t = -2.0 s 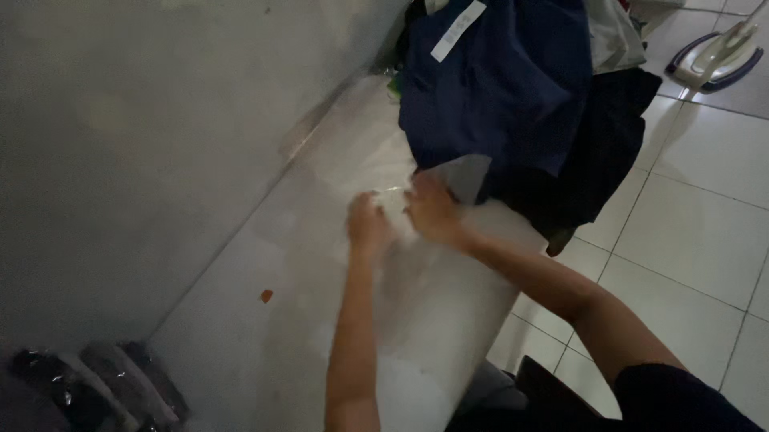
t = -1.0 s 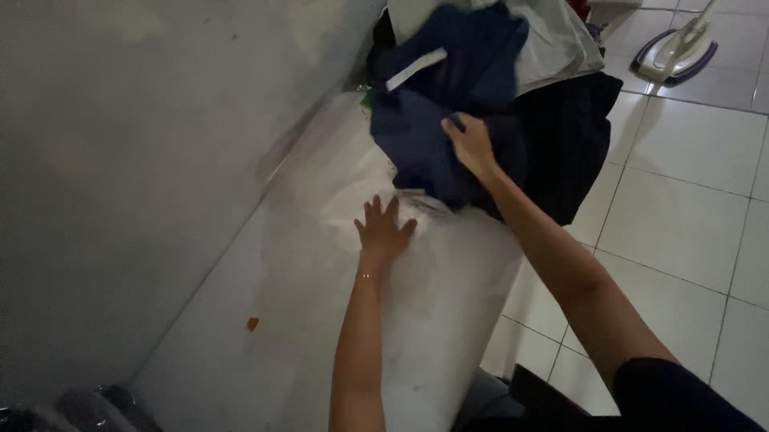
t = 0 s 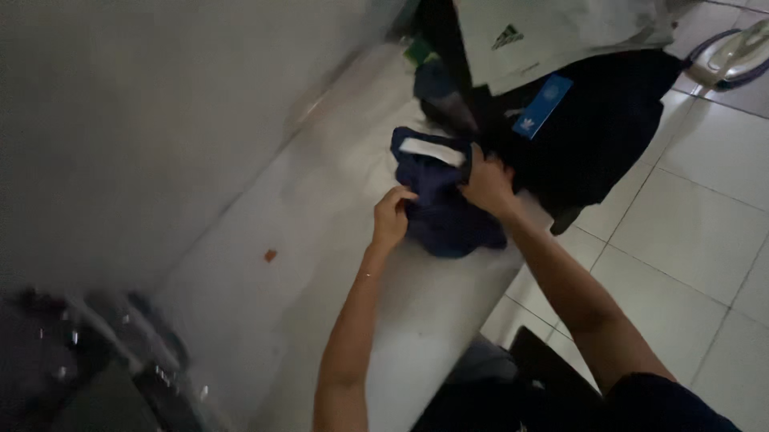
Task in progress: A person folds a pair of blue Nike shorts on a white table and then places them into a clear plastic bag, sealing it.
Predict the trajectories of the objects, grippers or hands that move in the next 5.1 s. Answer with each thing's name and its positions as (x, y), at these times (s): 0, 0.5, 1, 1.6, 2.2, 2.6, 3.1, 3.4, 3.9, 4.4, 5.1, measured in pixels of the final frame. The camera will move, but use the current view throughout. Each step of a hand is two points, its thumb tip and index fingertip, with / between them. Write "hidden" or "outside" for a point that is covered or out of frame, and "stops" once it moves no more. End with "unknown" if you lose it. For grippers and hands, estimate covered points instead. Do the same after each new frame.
navy blue shorts: (441, 198) (377, 276) (321, 371) (327, 340) (309, 341) (322, 325) (307, 372) (329, 361) (303, 331) (332, 322) (306, 380)
left hand: (402, 200)/(416, 197) (310, 314)/(322, 287) (257, 400)/(240, 392) (298, 394)/(247, 370) (271, 397)/(212, 399) (266, 378)/(228, 391) (222, 382)/(266, 366) (255, 368)/(269, 367) (239, 403)/(262, 416) (285, 337)/(279, 337) (271, 377)/(261, 360)
right hand: (458, 183)/(476, 142) (345, 323)/(317, 312) (367, 365)/(361, 341) (346, 332)/(330, 286) (337, 266)/(327, 247) (390, 239)/(375, 231) (356, 425)/outside (351, 317)/(345, 261) (378, 287)/(362, 287) (346, 251)/(346, 239) (285, 355)/(268, 348)

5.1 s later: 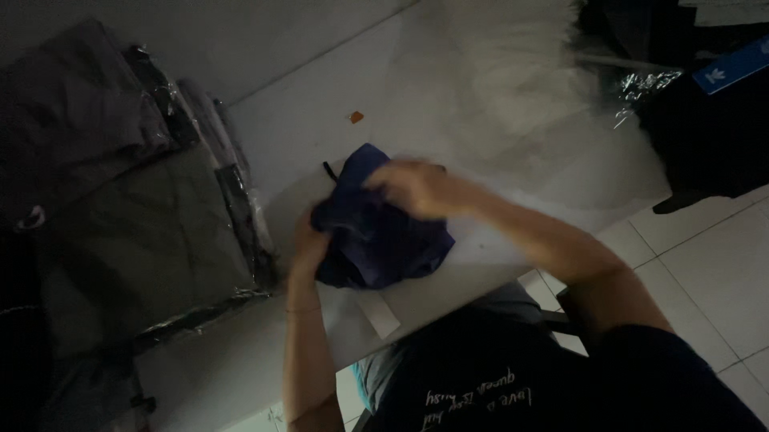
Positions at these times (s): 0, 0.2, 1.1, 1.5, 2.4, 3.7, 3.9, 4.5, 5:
navy blue shorts: (379, 230) (363, 219) (370, 201) (407, 214) (411, 217) (383, 170) (381, 170) (380, 169) (373, 170)
left hand: (342, 217)/(334, 201) (301, 212)/(290, 192) (397, 236)/(396, 224) (324, 161)/(295, 147) (349, 237)/(349, 186) (371, 278)/(344, 255) (330, 262)/(325, 252) (338, 240)/(283, 235) (328, 234)/(288, 225)
right hand: (383, 194)/(367, 182) (448, 194)/(442, 160) (438, 152)/(440, 144) (467, 149)/(477, 122) (487, 174)/(487, 158) (476, 190)/(496, 164) (478, 166)/(499, 163) (477, 128)/(490, 115) (463, 118)/(468, 109)

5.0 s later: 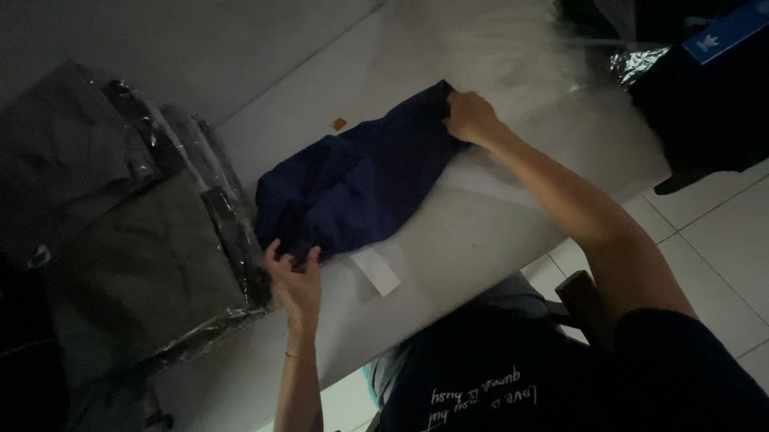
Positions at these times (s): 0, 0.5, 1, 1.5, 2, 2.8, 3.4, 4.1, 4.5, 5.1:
navy blue shorts: (358, 182) (383, 205) (387, 209) (378, 214) (379, 221) (376, 216) (380, 220) (400, 206) (391, 218) (391, 221)
left hand: (319, 251)/(278, 246) (326, 326)/(303, 283) (327, 314)/(316, 289) (540, 268)/(516, 225) (538, 249)/(525, 219) (355, 244)/(346, 231) (373, 289)/(365, 273) (334, 262)/(306, 251) (315, 283)/(315, 293) (297, 219)/(303, 226)
right hand: (446, 119)/(451, 109) (535, 169)/(529, 161) (430, 113)/(458, 121) (424, 87)/(429, 85) (420, 94)/(419, 90) (393, 141)/(398, 103) (298, 199)/(317, 195) (442, 141)/(456, 120) (471, 222)/(458, 211) (459, 204)/(461, 185)

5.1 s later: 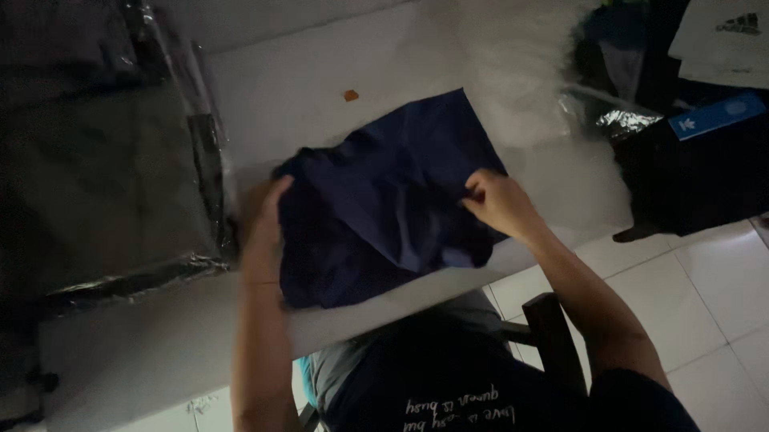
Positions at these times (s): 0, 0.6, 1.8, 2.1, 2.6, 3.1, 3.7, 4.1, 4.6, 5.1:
navy blue shorts: (390, 204) (395, 196) (392, 195) (394, 195) (388, 188) (388, 186) (390, 190) (393, 182) (393, 183) (394, 190)
left hand: (292, 175)/(290, 186) (310, 192)/(303, 166) (284, 176)/(265, 181) (289, 185)/(262, 185) (255, 168)/(231, 164) (252, 173)/(227, 162) (313, 229)/(309, 211) (294, 184)/(287, 171) (297, 196)/(302, 188) (317, 224)/(319, 207)
right hand: (462, 204)/(467, 187) (490, 128)/(492, 129) (449, 111)/(466, 119) (459, 173)/(459, 150) (511, 71)/(515, 59) (481, 126)/(475, 110) (474, 154)/(460, 124) (501, 79)/(497, 75) (469, 151)/(465, 132) (494, 130)/(487, 129)

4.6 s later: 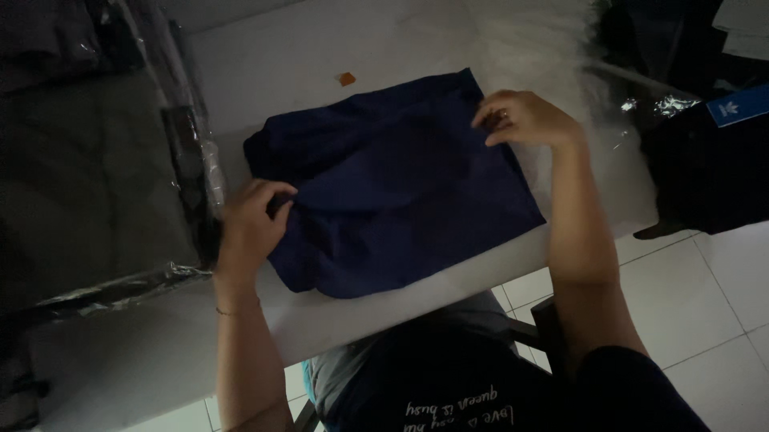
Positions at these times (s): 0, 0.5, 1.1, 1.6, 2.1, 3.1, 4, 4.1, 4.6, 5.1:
navy blue shorts: (394, 182) (395, 191) (401, 203) (407, 202) (410, 208) (401, 207) (393, 197) (392, 197) (395, 195) (401, 202)
left hand: (288, 200)/(293, 191) (311, 228)/(313, 210) (317, 248)/(320, 241) (355, 294)/(350, 262) (360, 318)/(369, 265) (304, 165)/(298, 161) (510, 249)/(516, 225) (516, 234)/(511, 231) (538, 231)/(530, 237) (542, 262)/(537, 218)
right hand: (479, 144)/(475, 122) (509, 121)/(501, 119) (524, 169)/(533, 159) (515, 195)/(533, 182) (535, 166)/(531, 158) (440, 91)/(449, 70) (447, 105)/(453, 75) (452, 103)/(454, 82) (460, 68)/(459, 74) (437, 102)/(438, 88)

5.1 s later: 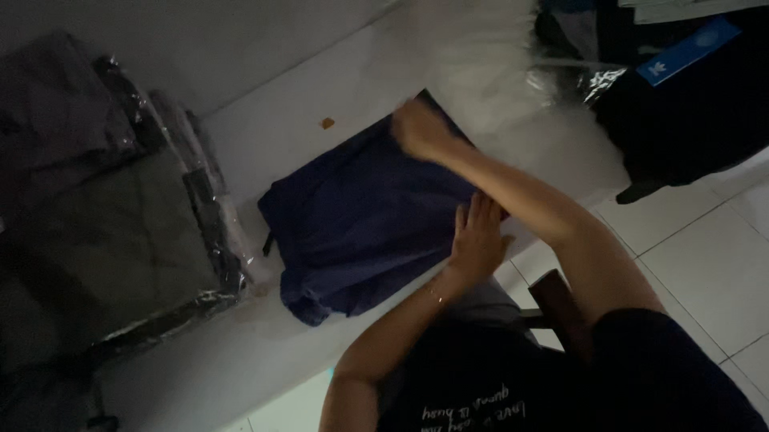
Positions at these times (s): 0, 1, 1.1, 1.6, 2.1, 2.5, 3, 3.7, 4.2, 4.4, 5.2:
left hand: (512, 236)/(498, 198) (296, 166)/(292, 184) (289, 173)/(279, 191) (323, 245)/(320, 237) (313, 315)/(279, 267) (313, 302)/(258, 255) (304, 323)/(296, 273) (301, 298)/(271, 259) (308, 321)/(271, 264) (302, 303)/(311, 282) (337, 209)/(323, 184)
right hand: (390, 122)/(392, 111) (376, 154)/(385, 122) (382, 148)/(392, 121) (398, 141)/(406, 111) (400, 132)/(404, 106) (339, 281)/(332, 253) (357, 298)/(350, 284) (334, 263)/(331, 257) (344, 298)/(341, 292) (342, 291)/(331, 288) (346, 192)/(341, 162)

